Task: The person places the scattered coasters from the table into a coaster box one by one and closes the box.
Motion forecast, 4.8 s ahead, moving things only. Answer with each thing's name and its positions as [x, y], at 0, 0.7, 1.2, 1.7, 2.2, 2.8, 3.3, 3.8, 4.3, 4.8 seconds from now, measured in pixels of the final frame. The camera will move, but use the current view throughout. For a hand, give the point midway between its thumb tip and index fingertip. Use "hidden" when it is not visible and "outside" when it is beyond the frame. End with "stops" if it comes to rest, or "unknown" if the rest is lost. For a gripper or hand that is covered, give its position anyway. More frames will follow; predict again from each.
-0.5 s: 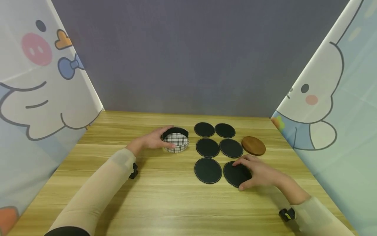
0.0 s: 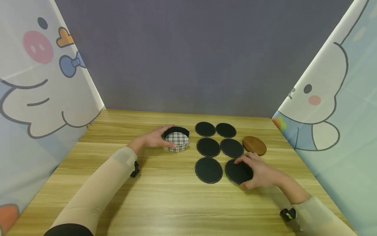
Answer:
round black coaster: [239, 172] [217, 145] [198, 136] [183, 134] [177, 135] stops
right hand: [240, 178] [215, 149] [195, 138] [180, 137] [175, 138] [175, 138] [191, 141] [208, 160] [215, 173] [213, 177]

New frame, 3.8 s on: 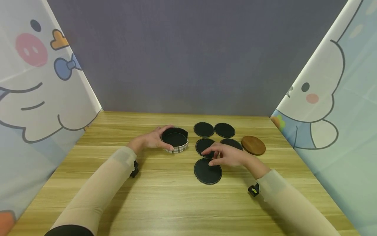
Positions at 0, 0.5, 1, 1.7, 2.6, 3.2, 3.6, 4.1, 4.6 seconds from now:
round black coaster: [208, 171] [208, 170] [205, 174] [202, 175] [202, 174] [203, 151] [201, 141] [192, 135] [186, 134]
right hand: [206, 161] [214, 174] [211, 178] [203, 183] [202, 181] [201, 156] [198, 144] [190, 137] [183, 136]

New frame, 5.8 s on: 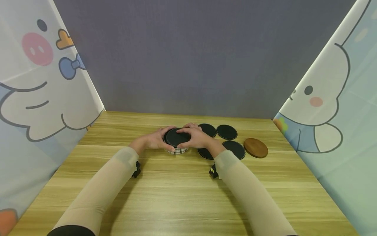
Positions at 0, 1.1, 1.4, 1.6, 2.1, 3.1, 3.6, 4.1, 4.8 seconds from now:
right hand: [175, 140] [175, 141] [177, 139] [183, 138] [206, 144] [210, 152] [209, 155] [209, 157] [207, 159]

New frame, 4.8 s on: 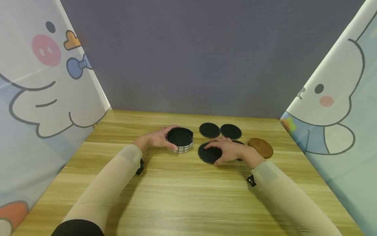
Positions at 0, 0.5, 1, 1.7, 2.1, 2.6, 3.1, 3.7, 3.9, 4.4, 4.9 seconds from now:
round black coaster: [210, 153] [210, 154] [205, 142] [185, 137] [181, 136] stops
right hand: [210, 159] [209, 158] [202, 146] [182, 140] [179, 140] [178, 140] [180, 141] [216, 142] [228, 145] [237, 151] [234, 156]

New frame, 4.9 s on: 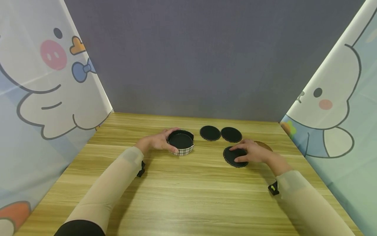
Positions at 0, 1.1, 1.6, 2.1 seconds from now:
round black coaster: [236, 157] [224, 162] [224, 162] [217, 151]
right hand: [234, 158] [223, 165] [223, 168] [215, 155]

